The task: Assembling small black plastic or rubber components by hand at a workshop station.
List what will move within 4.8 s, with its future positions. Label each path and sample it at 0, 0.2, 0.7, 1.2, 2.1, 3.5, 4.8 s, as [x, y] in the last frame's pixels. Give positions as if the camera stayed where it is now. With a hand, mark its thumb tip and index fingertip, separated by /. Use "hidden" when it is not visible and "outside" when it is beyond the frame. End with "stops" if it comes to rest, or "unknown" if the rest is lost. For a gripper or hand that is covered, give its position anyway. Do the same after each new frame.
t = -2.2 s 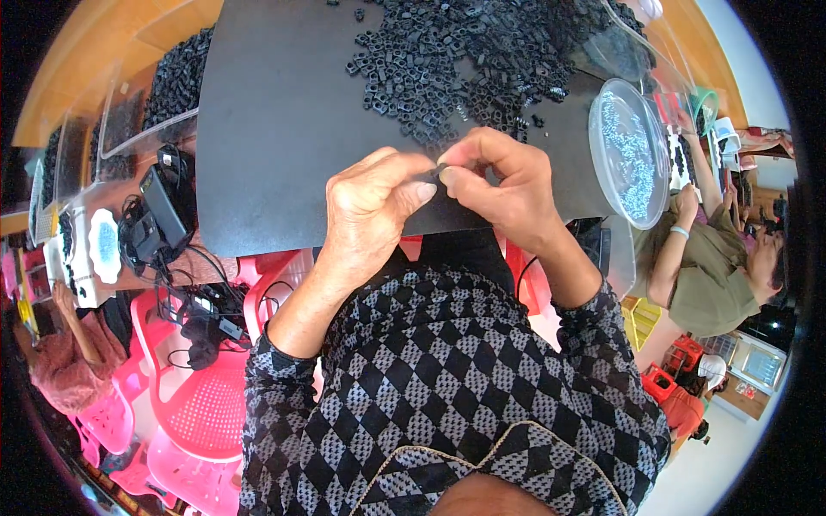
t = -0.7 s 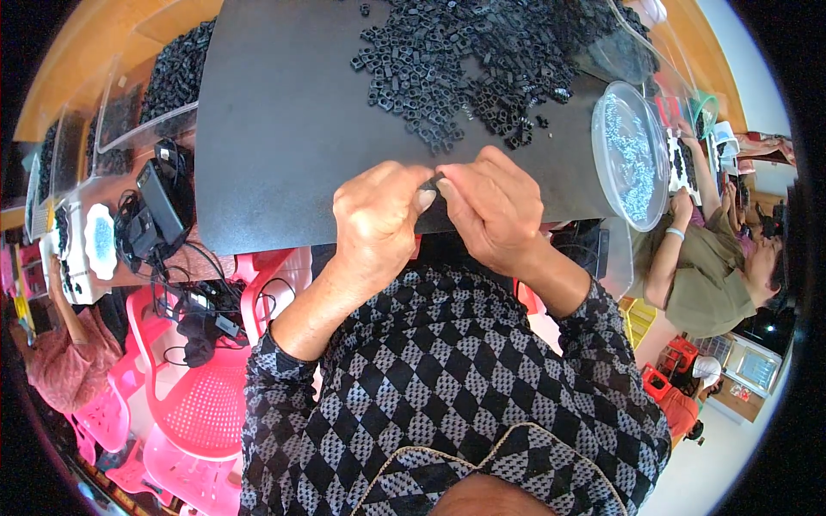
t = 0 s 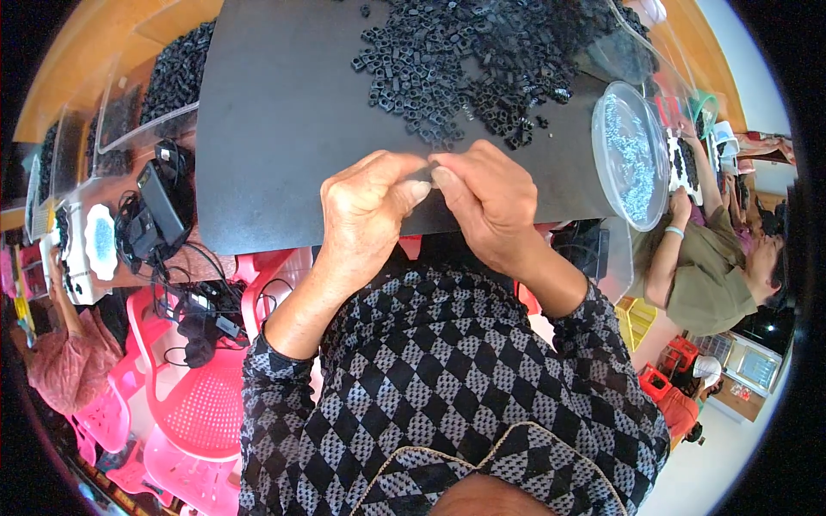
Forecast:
small black plastic piece: [427, 172] [428, 174] [425, 177] [429, 171] [456, 170] hidden hidden
left hand: [421, 192]/[419, 169] [422, 190]/[419, 166] [422, 195]/[419, 173] [431, 180]/[425, 169] [450, 178]/[444, 165] [356, 121]/[359, 98] [455, 36]/[452, 17]
right hand: [438, 171]/[436, 158] [442, 179]/[439, 164] [438, 175]/[437, 161] [432, 194]/[436, 149] [453, 190]/[473, 154] [460, 131]/[472, 134] [499, 106]/[512, 103]

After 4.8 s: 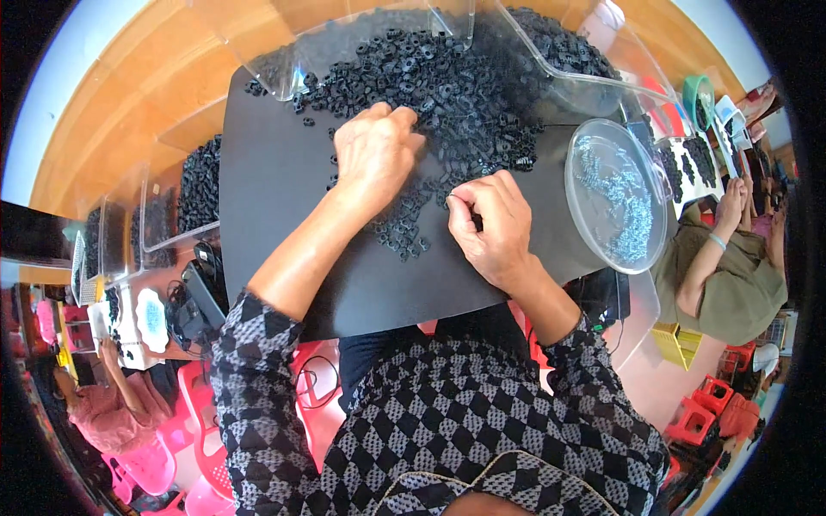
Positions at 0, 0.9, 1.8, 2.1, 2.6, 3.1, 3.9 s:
small black plastic piece: hidden hidden [391, 232] [388, 239] [403, 249] [399, 254] [393, 262]
tiny metal spring: hidden hidden [432, 226] [416, 236] [411, 249] hidden hidden
left hand: [413, 138]/[408, 120] [409, 130]/[412, 120] [396, 238]/[393, 223] [380, 239]/[383, 227] [400, 254]/[399, 237] [401, 266]/[400, 248] [394, 267]/[392, 252]
right hand: [458, 195]/[462, 192] [452, 198]/[455, 190] [445, 226]/[443, 218] [431, 233]/[426, 225] [422, 251]/[418, 238] [412, 292]/[402, 253] [483, 226]/[482, 216]

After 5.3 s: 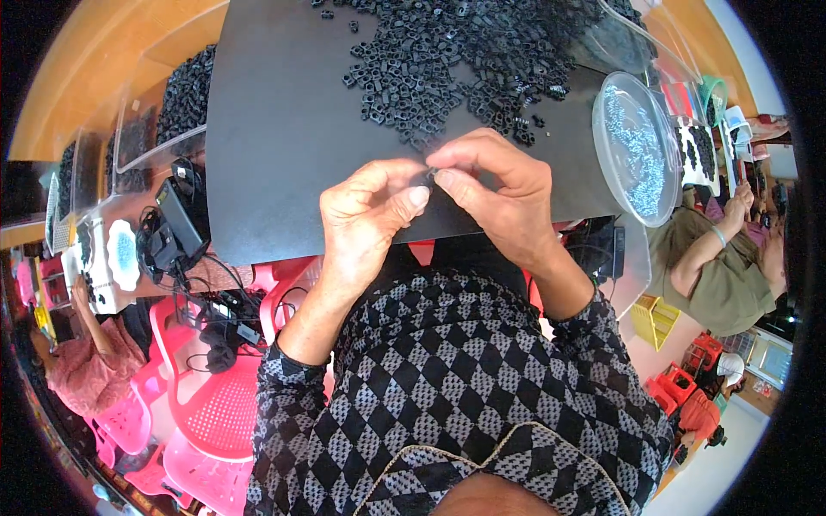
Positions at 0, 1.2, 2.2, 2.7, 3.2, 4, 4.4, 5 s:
small black plastic piece: [425, 181] [423, 186] [422, 192] [419, 188] [419, 185] [428, 181] [424, 185] [627, 59]
right hand: [447, 173]/[439, 160] [438, 184]/[432, 171] [440, 185]/[432, 171] [440, 185]/[432, 171] [429, 199]/[428, 162] [429, 193]/[437, 153] [422, 195]/[425, 161] [611, 67]/[637, 44]

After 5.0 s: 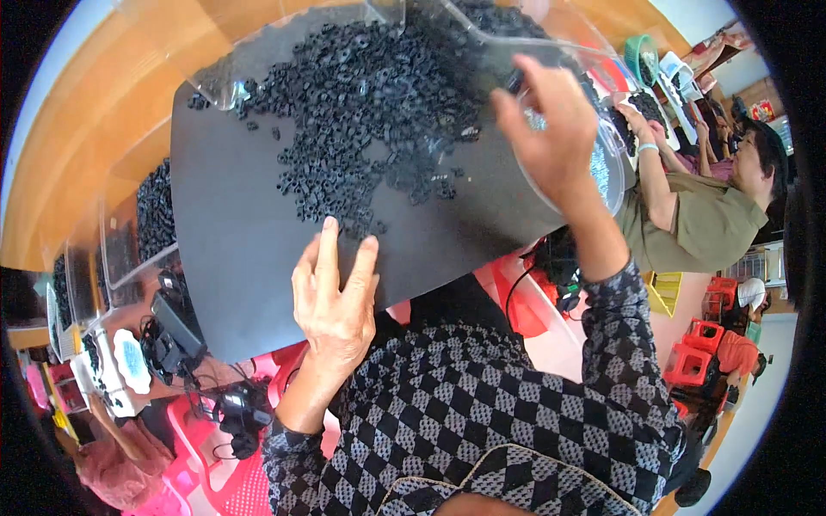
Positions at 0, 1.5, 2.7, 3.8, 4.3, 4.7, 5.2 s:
tiny metal spring: hidden hidden hidden [424, 167] [420, 174] [395, 193] [391, 195]
left hand: [370, 279]/[370, 247] [364, 265]/[365, 226] [349, 255]/[355, 222] [372, 246]/[371, 223] [388, 226]/[390, 199] [398, 214]/[389, 200] [386, 221]/[382, 209]
right hand: [502, 98]/[518, 63] [525, 19]/[521, 7] [462, 167]/[460, 158] [440, 174]/[432, 166] [430, 173]/[421, 170] [409, 197]/[399, 189] [402, 203]/[400, 188]

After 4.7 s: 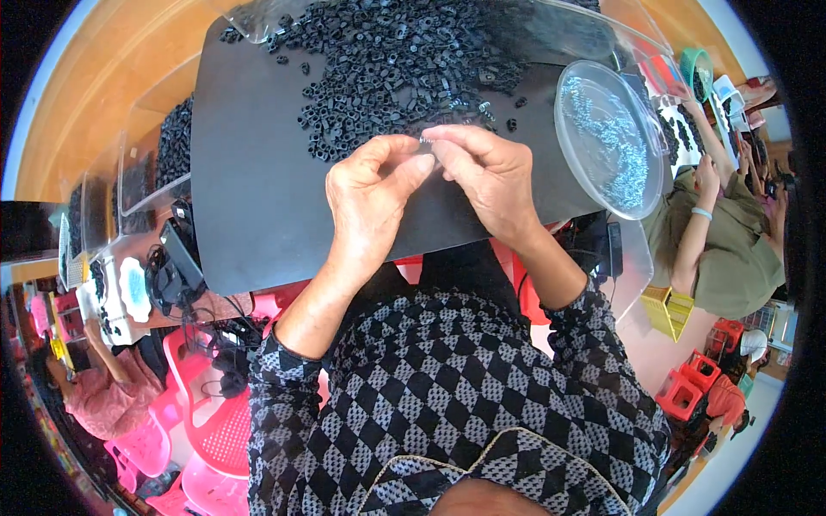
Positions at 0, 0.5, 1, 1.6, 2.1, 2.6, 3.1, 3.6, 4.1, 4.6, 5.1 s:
small black plastic piece: hidden hidden hidden hidden [389, 83] [402, 154] [393, 163] [387, 164] [391, 175] [382, 187] [373, 198]
tiny metal spring: [425, 141] [420, 142] [446, 130] [441, 131] [445, 128] [411, 143] [415, 150] [403, 166] hidden hidden hidden
left hand: [425, 162]/[417, 147] [411, 169]/[408, 155] [361, 131]/[364, 113] [398, 49]/[388, 39] [376, 88]/[383, 79] [395, 166]/[398, 148] [389, 156]/[398, 151] [377, 158]/[379, 141] [388, 179]/[382, 163] [387, 196]/[387, 175] [377, 204]/[376, 185]
right hand: [438, 147]/[429, 136] [431, 152]/[430, 136] [462, 135]/[456, 121] [453, 137]/[448, 126] [455, 137]/[457, 124] [425, 155]/[425, 136] [429, 153]/[425, 138] [415, 170]/[412, 155] [410, 174]/[407, 155] [406, 202]/[393, 170] [527, 138]/[528, 126]

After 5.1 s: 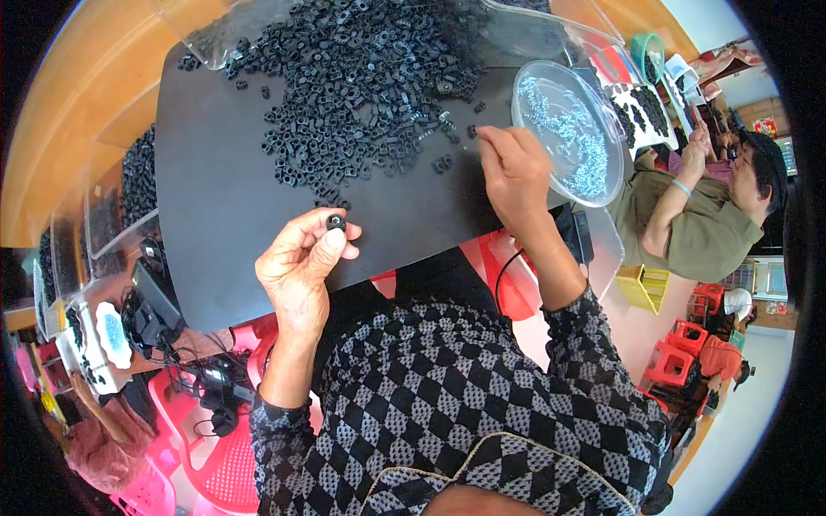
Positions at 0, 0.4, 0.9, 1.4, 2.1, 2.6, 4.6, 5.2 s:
small black plastic piece: [336, 223] [343, 227] [344, 230] [348, 228] [346, 230] [348, 230] [358, 231] [358, 233]
left hand: [340, 229]/[337, 209] [347, 236]/[343, 214] [350, 239]/[343, 218] [356, 236]/[349, 214] [353, 239]/[344, 219] [353, 240]/[346, 219] [364, 241]/[357, 224] [365, 244]/[355, 228]
right hand: [483, 144]/[483, 132] [449, 130]/[455, 125] [439, 127]/[447, 124] [426, 144]/[428, 136] [462, 167]/[462, 154] [442, 166]/[442, 154] [376, 223]/[369, 212] [374, 226]/[363, 213]

